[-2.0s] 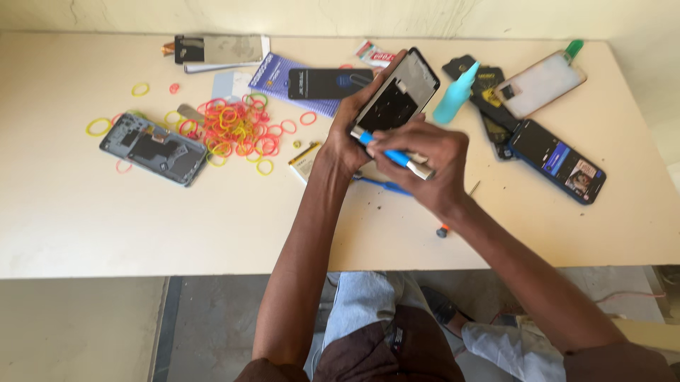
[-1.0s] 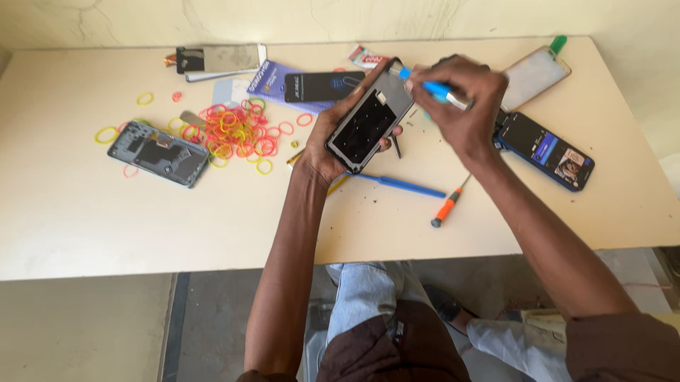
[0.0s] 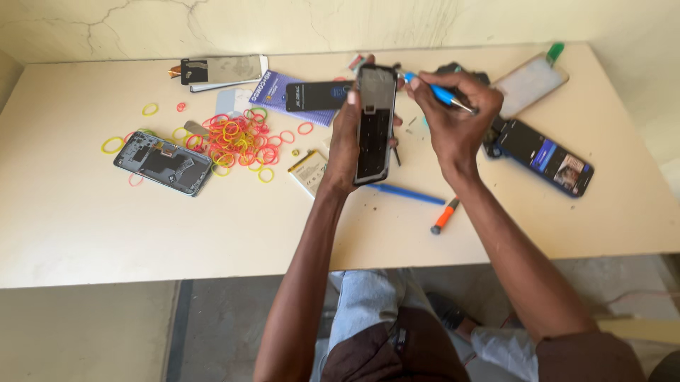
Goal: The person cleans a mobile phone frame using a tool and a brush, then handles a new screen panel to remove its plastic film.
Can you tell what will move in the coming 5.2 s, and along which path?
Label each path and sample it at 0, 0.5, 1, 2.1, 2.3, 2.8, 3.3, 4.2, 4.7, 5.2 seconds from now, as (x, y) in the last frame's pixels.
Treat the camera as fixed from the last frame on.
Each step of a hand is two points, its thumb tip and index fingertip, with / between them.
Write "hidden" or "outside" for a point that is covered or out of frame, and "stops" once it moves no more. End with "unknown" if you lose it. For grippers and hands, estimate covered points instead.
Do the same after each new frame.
black and silver phone frame: (375, 124) (381, 131) (377, 125) (355, 109) (340, 115) (346, 115) (383, 142) (382, 172) (354, 119) (346, 125)
blue-handled metal scraper tool: (438, 92) (441, 100) (433, 95) (403, 145) (423, 146) (401, 156) (406, 168) (400, 157) (396, 151) (398, 159)
left hand: (352, 93)/(373, 72) (359, 92)/(390, 83) (352, 94)/(367, 61) (316, 87)/(330, 52) (302, 89)/(339, 70) (322, 86)/(356, 81) (342, 97)/(390, 113) (367, 88)/(427, 128) (327, 78)/(362, 75) (320, 83)/(353, 80)
right hand: (408, 87)/(412, 87) (405, 78)/(410, 77) (399, 87)/(404, 87) (388, 144)/(392, 138) (412, 150)/(414, 137) (412, 158)/(391, 135) (432, 126)/(420, 114) (433, 136)/(423, 118) (405, 185)/(413, 172) (408, 164)/(418, 159)

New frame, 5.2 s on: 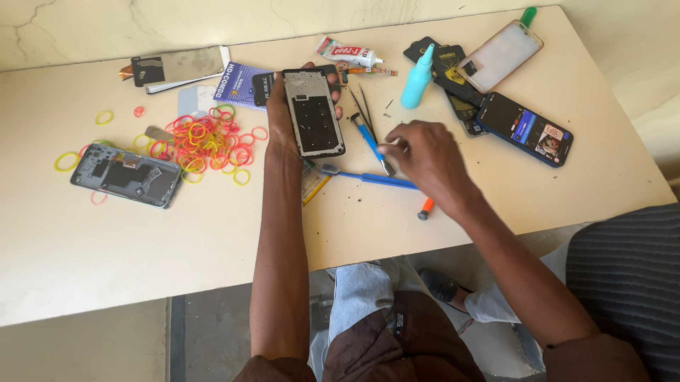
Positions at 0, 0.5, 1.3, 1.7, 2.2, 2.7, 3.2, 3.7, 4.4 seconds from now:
black and silver phone frame: (312, 111) (307, 108) (333, 134) (334, 133) (332, 133) (340, 142) (343, 135) (338, 134) (343, 115)
blue-handled metal scraper tool: (371, 142) (394, 141) (343, 155) (369, 125) (370, 119) (359, 123) (333, 152) (358, 107) (387, 70)
left hand: (278, 69)/(314, 62) (276, 64)/(311, 44) (332, 78)/(366, 93) (332, 76)/(371, 92) (329, 77)/(367, 93) (360, 102)/(372, 97) (343, 83)/(380, 100) (341, 75)/(371, 98) (320, 52)/(363, 54)
right hand: (381, 147)/(391, 140) (396, 129)/(384, 127) (339, 163)/(339, 146) (375, 139)/(374, 116) (367, 132)/(366, 112) (354, 129)/(357, 115) (320, 169)/(323, 154) (346, 103)/(351, 90) (368, 73)/(380, 67)

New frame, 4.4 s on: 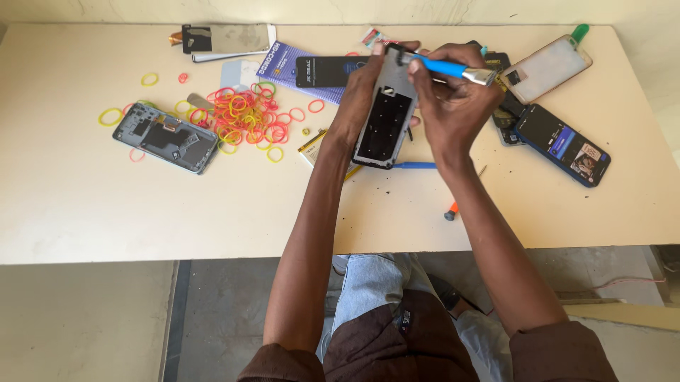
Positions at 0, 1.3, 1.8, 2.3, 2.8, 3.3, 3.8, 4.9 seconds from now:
black and silver phone frame: (387, 107) (372, 91) (363, 106) (340, 153) (307, 255) (315, 266) (323, 267) (315, 334)
blue-handled metal scraper tool: (444, 68) (465, 42) (403, 129) (385, 174) (363, 226) (363, 226) hidden hidden
left hand: (378, 42)/(416, 50) (348, 35)/(383, 25) (332, 52)/(375, 55) (312, 120)/(348, 129) (275, 225)/(318, 210) (304, 251)/(332, 246) (315, 264)/(304, 256) (299, 292)/(322, 292)
right hand: (422, 68)/(436, 64) (436, 64)/(444, 47) (400, 136)/(411, 120) (361, 330)/(352, 310) (347, 316)/(346, 307) (312, 317)/(312, 310) (305, 336)/(305, 334) (313, 296)/(312, 295)

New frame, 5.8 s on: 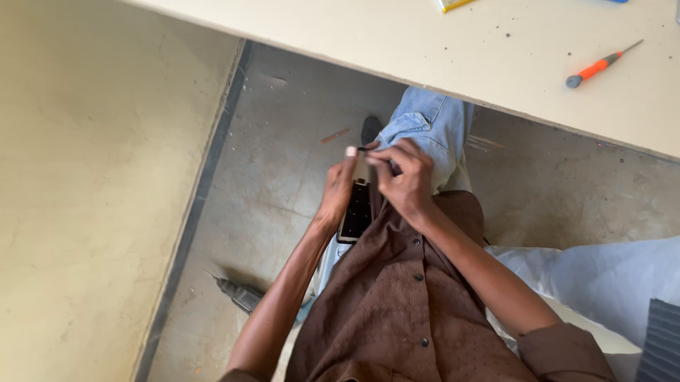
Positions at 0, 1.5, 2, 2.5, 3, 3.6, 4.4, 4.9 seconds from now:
black and silver phone frame: (358, 197) (343, 182) (327, 171) (342, 185) (346, 222) (341, 223) outside outside
left hand: (351, 152)/(377, 150) (331, 151)/(335, 133) (297, 144)/(302, 118) (312, 153)/(344, 142) (339, 172)/(366, 184) (339, 168)/(356, 187) outside unknown
right hand: (383, 166)/(382, 166) (369, 185)/(369, 184) (376, 191)/(374, 191) (363, 202)/(350, 212) (378, 193)/(361, 195) (367, 183)/(364, 186) outside outside

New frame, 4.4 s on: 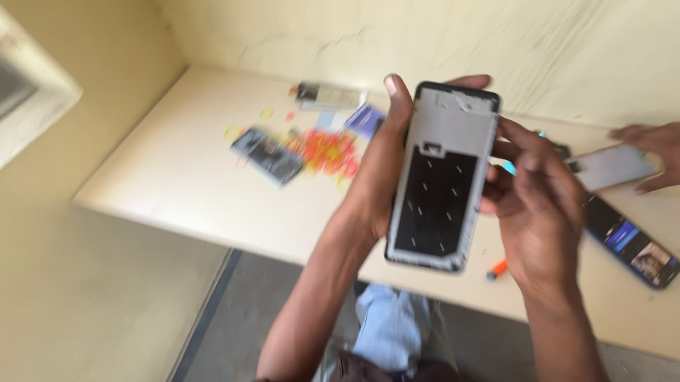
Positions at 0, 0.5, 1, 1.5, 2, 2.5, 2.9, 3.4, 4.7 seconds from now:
black and silver phone frame: (442, 176) (520, 83) (485, 10) (490, 76) (499, 69) (503, 70) (510, 110) (517, 74) (390, 44)
new screen panel with orange flex cable: hidden (427, 34) (427, 34) (427, 34) (427, 34) (427, 34) (427, 34) (427, 34) (417, 86)
left hand: (383, 81)/(476, 92) outside (358, 16)/outside (487, 43)/(518, 37) (501, 39)/(519, 25) (508, 40)/(525, 30) (514, 66)/(541, 55) (514, 26)/(543, 21) (350, 11)/(366, 4)
right hand: (519, 163)/(496, 132) (634, 75)/(585, 54) (531, 118)/(509, 91) (517, 78)/(520, 48) (536, 67)/(527, 37) (542, 65)/(523, 43) (580, 127)/(570, 83) (594, 78)/(595, 47) (433, 99)/(429, 75)

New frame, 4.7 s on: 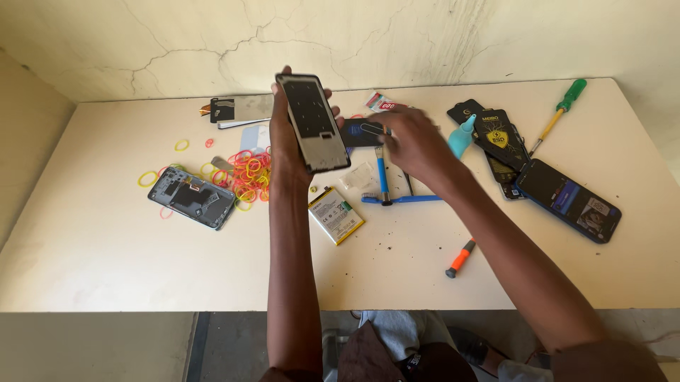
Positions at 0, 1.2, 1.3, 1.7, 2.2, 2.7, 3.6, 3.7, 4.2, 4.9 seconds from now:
black and silver phone frame: (312, 122) (355, 197) (354, 198) (362, 206) stops
new screen panel with orange flex cable: (361, 132) (353, 47) (376, 35) (373, 76) (378, 87) (391, 84) (384, 87) stops
left hand: (275, 85)/(292, 68) (362, 173)/(342, 154) (354, 159)/(336, 143) (367, 95)/(367, 77) (388, 118)/(377, 90) (397, 124)/(379, 89) (366, 105)/(383, 85) (365, 105)/(385, 85) (363, 107)/(395, 100) (359, 107)/(393, 98)
right hand: (380, 140)/(370, 118) (383, 64)/(361, 41) (411, 38)/(370, 36) (412, 76)/(380, 86) (405, 120)/(410, 108) (412, 114)/(413, 107) (411, 117)/(413, 116) (410, 120)/(410, 117) (411, 117)/(419, 104) (411, 122)/(426, 113)

